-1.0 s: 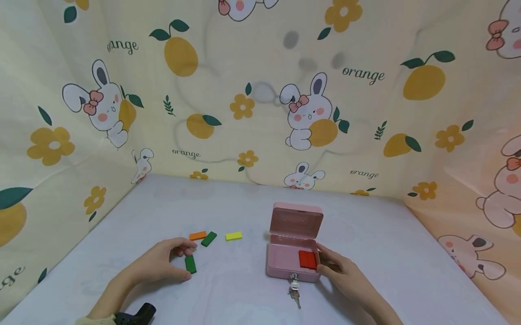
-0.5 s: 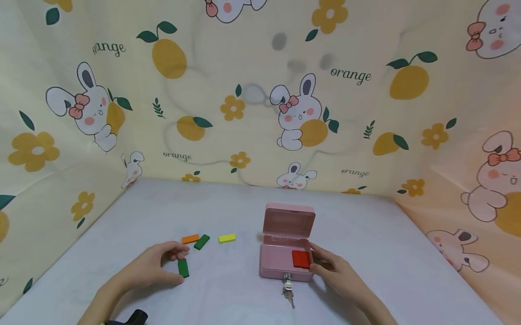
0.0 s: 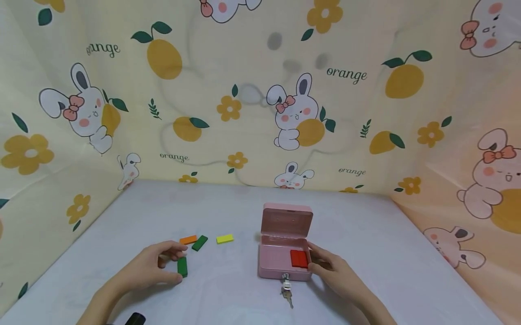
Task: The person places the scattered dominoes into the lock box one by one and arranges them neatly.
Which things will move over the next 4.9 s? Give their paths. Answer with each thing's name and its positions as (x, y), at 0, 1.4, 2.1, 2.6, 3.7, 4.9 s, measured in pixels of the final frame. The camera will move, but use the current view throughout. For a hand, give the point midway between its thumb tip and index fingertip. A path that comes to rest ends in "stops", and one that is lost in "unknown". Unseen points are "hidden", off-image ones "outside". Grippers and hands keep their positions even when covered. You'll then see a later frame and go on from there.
green domino: (182, 266) (184, 263) (185, 261) (187, 261) (193, 259) (213, 252)
left hand: (192, 262) (192, 260) (192, 258) (194, 258) (200, 258) (220, 252)

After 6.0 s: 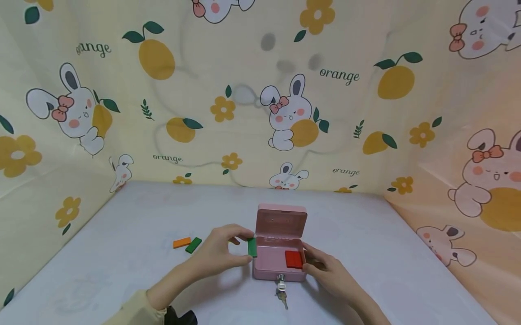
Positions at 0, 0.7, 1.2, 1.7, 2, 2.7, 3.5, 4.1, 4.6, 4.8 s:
green domino: (252, 247) (273, 254) (277, 257) (280, 258) stops
left hand: (259, 247) (279, 253) (285, 255) (287, 257) (289, 257) (289, 258) (289, 256) (277, 250) (242, 228) (233, 228)

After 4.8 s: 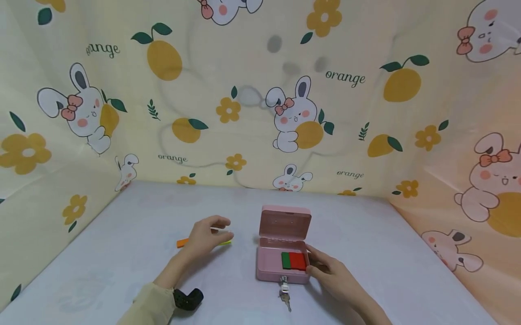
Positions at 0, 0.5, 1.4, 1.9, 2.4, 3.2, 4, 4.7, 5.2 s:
left hand: (237, 229) (235, 238) (229, 244) (229, 245) (228, 244) (229, 245) (230, 246) (232, 245) (235, 242)

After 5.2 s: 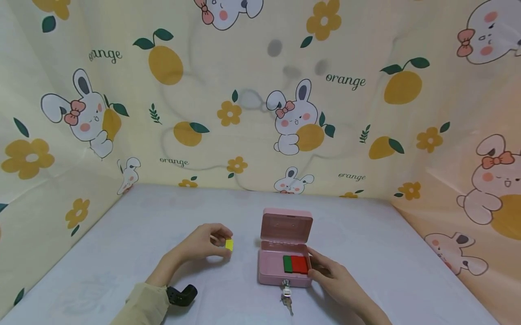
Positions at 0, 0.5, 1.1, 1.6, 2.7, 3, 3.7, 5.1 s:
yellow domino: (230, 245) (239, 239) (252, 245) (260, 250) (274, 256) (275, 258) (279, 262) (281, 263)
left hand: (236, 245) (247, 239) (261, 245) (269, 250) (281, 256) (284, 259) stops

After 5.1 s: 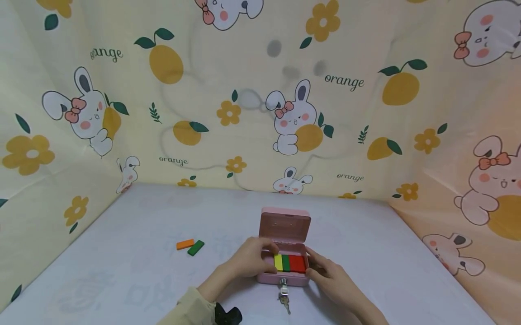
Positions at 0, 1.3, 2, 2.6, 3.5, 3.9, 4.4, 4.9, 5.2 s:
left hand: (283, 261) (284, 261) (280, 256) (215, 241) (202, 245) stops

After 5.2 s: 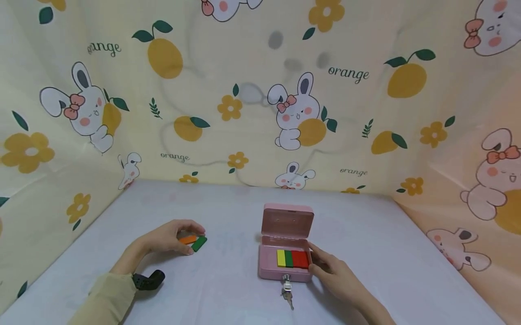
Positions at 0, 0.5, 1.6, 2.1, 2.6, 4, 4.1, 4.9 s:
green domino: (199, 243) (199, 244) (205, 233) (212, 228) (215, 229) (228, 232) (228, 232) (233, 231)
left hand: (205, 242) (206, 242) (211, 233) (218, 227) (222, 229) (234, 232) (235, 232) (239, 231)

